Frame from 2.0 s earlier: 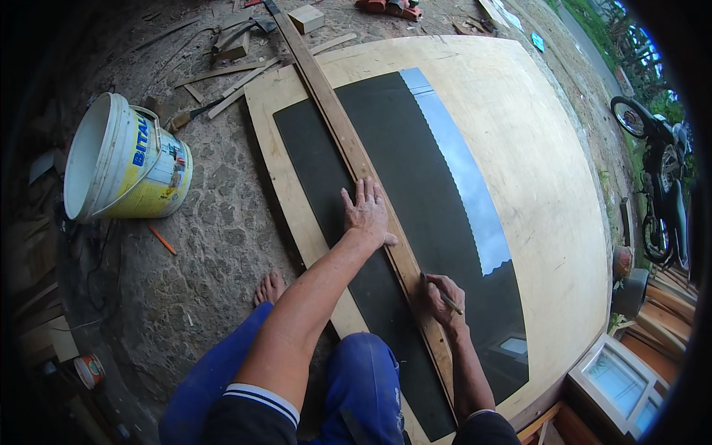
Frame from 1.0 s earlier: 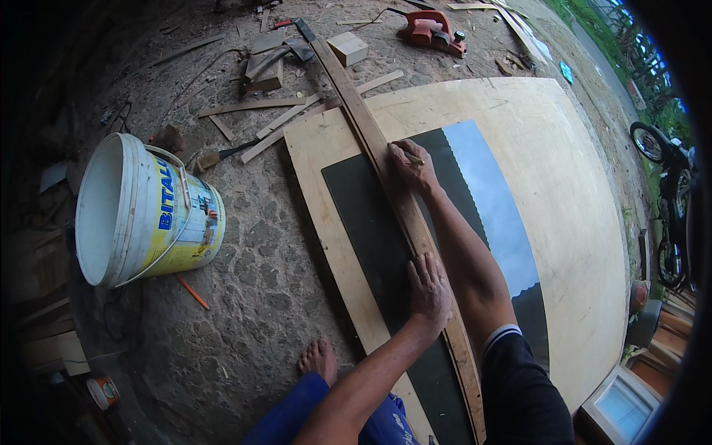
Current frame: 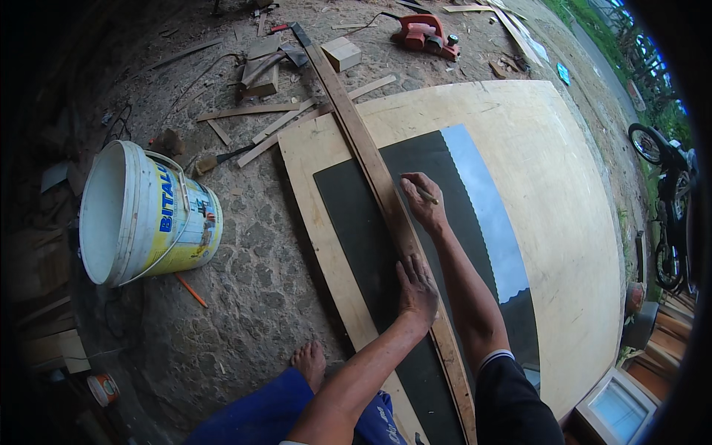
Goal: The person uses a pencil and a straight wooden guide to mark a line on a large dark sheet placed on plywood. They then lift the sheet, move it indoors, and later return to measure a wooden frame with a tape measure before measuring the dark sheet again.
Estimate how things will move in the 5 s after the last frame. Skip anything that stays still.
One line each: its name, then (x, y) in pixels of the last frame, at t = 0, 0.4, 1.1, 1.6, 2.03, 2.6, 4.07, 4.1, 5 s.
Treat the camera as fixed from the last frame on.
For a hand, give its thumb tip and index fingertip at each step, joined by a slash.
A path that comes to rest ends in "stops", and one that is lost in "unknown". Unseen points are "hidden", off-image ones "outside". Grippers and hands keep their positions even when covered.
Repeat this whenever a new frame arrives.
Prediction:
long wooden straightedge: (407, 243) (407, 239) (404, 237) (403, 236) (402, 236) (400, 234) (402, 237) (402, 238) (418, 282)
pencil-like brass glass cutter: (425, 195) (405, 166) (398, 170) (396, 166) (392, 157) (389, 157) (388, 152) (389, 153) (450, 302)
left hand: (433, 309)/(423, 260) (431, 298)/(424, 262) (429, 295)/(421, 260) (431, 305)/(419, 260) (428, 304)/(420, 259) (427, 304)/(418, 258) (429, 308)/(418, 260) (429, 308)/(418, 260) (423, 302)/(411, 251)
right hand: (405, 181)/(404, 177) (385, 153)/(386, 150) (384, 153)/(384, 153) (383, 152)/(383, 152) (380, 149)/(382, 150) (378, 149)/(380, 150) (379, 150)/(379, 152) (379, 150)/(379, 152) (434, 287)/(437, 285)

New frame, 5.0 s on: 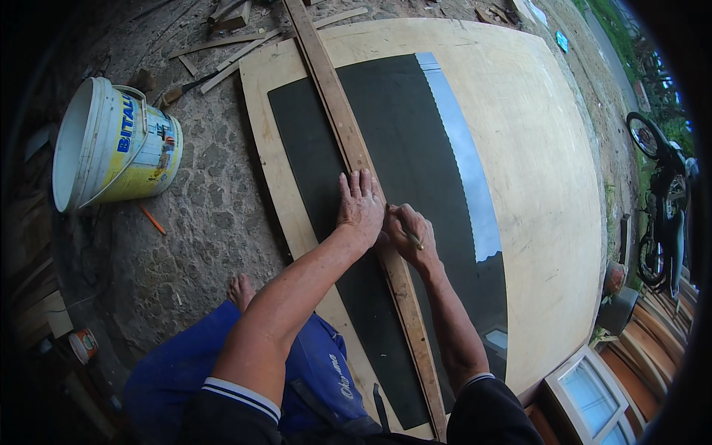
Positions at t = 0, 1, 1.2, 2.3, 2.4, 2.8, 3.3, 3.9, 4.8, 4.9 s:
long wooden straightedge: (376, 211) (387, 240) (392, 254) (398, 282) (399, 285) (400, 294) (404, 309) (410, 318) (416, 338) (415, 336)
pencil-like brass glass cutter: (409, 235) (426, 292) (427, 293) (430, 300) (436, 325) (446, 387) (444, 383) (444, 382) (442, 380) (445, 388)
left hand: (382, 233)/(370, 177) (385, 251)/(376, 194) (389, 260)/(382, 216) (398, 279)/(387, 225) (398, 280)/(389, 223) (392, 273)/(387, 222) (403, 304)/(391, 249) (414, 333)/(399, 285) (416, 344)/(404, 310) (416, 344)/(403, 312)
right hand: (393, 216)/(396, 215) (413, 277)/(415, 272) (414, 277)/(415, 271) (419, 291)/(418, 286) (424, 314)/(425, 308) (437, 376)/(438, 372) (437, 374)/(437, 370) (437, 373)/(437, 368) (436, 372)/(436, 368) (437, 380)/(437, 376)

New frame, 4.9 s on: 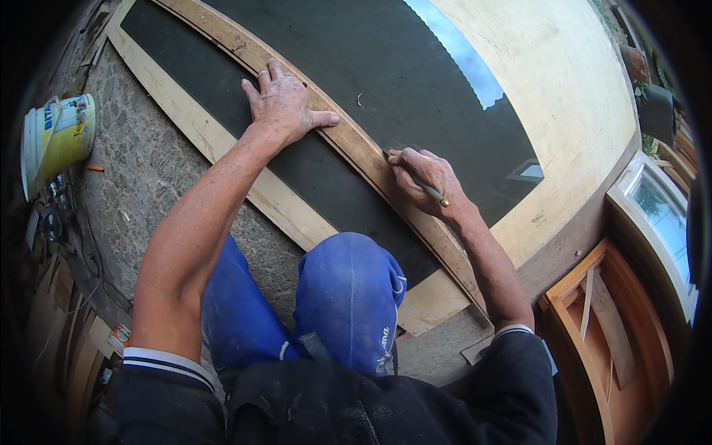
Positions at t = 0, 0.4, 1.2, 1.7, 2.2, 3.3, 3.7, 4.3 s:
long wooden straightedge: (323, 108) (338, 132) (249, 57) (228, 83) (344, 30) (541, 51) (530, 45) (530, 45)
pencil-like brass glass cutter: (425, 186) (483, 270) (449, 240) (448, 269) (455, 289) (554, 161) (527, 101) (531, 127)
left hand: (333, 120)/(288, 84) (326, 120)/(281, 80) (342, 111)/(287, 68) (290, 73)/(289, 78) (369, 45)/(364, 33) (159, 214)/(150, 196) (168, 210)/(159, 192) (166, 240)/(157, 225)
right hand: (401, 172)/(399, 165) (464, 256)/(461, 247) (431, 235)/(453, 217) (433, 265)/(456, 258) (446, 282)/(472, 259) (546, 152)/(562, 144) (525, 109)/(526, 96) (495, 83)/(502, 85)

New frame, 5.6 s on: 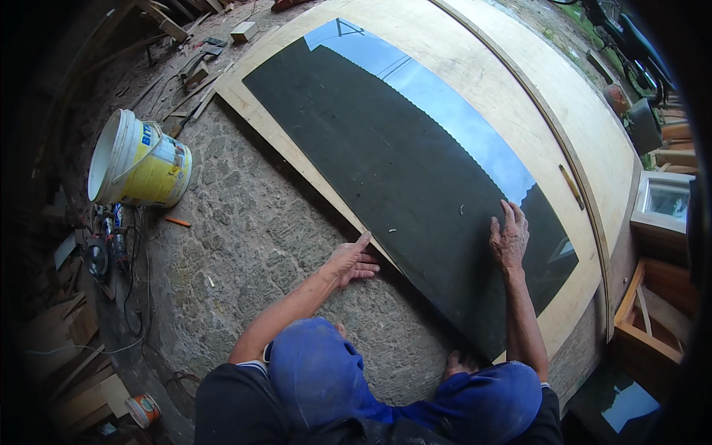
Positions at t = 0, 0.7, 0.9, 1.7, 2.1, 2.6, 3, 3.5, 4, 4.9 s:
large dark glass sheet: (417, 178) (431, 182) (432, 184) (410, 201) (409, 199) (407, 217) (398, 225) (393, 222) (391, 224) (422, 244)
left hand: (368, 232)/(373, 250) (405, 260)/(403, 272) (405, 261)/(403, 272) (348, 205)/(352, 213) (350, 212)/(347, 223) (356, 263)/(356, 273) (355, 282)/(360, 287) (304, 218)/(320, 217) (304, 226)/(320, 225) (276, 212)/(294, 209)
right hand: (497, 221)/(505, 202) (464, 357)/(450, 356) (470, 351)/(457, 342) (439, 348)/(428, 349) (448, 352)/(437, 349) (470, 372)/(462, 369) (477, 377)/(472, 373) (487, 372)/(482, 361) (488, 374)/(483, 363) (464, 387)/(460, 379)

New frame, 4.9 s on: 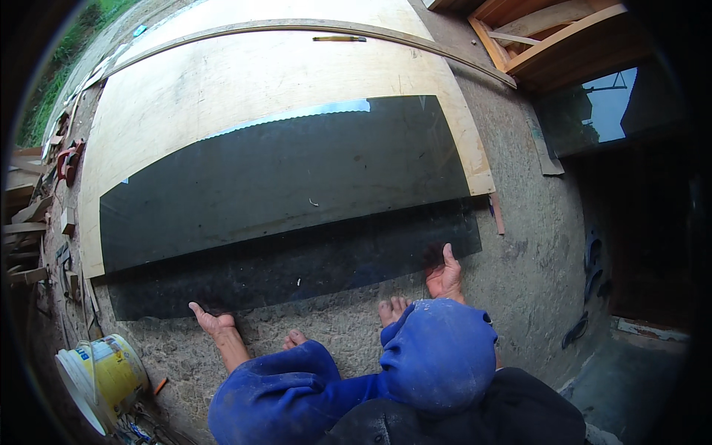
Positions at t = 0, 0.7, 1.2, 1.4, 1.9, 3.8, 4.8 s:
large dark glass sheet: (289, 202) (285, 211) (279, 214) (279, 214) (232, 230) (244, 227) (281, 212)
right hand: (450, 245)/(439, 244) (451, 255)/(440, 255) (452, 255)/(442, 256) (452, 255)/(441, 256) (403, 290)/(408, 289) (466, 255)/(448, 247) (473, 260)/(455, 265)

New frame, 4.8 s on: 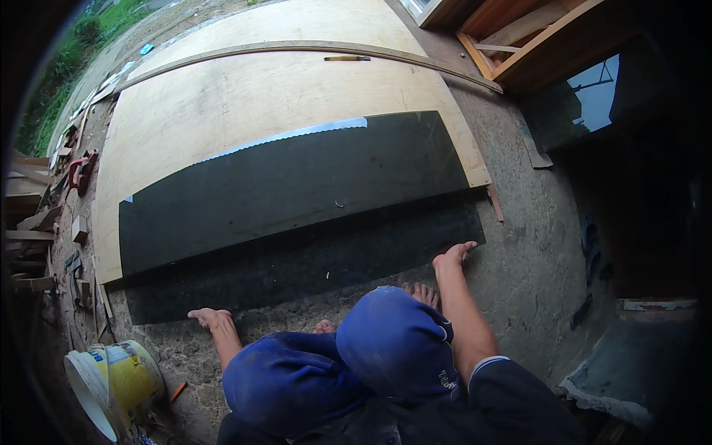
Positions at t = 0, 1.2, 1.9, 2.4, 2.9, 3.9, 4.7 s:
large dark glass sheet: (306, 206) (306, 204) (307, 203) (297, 161) stops
dark glass strip: hidden hidden hidden (312, 267) (346, 209) hidden hidden
right hand: (478, 242)/(462, 251) (478, 240)/(462, 254) (478, 240)/(458, 249) (483, 237)/(466, 249) (508, 199)/(486, 195) unknown

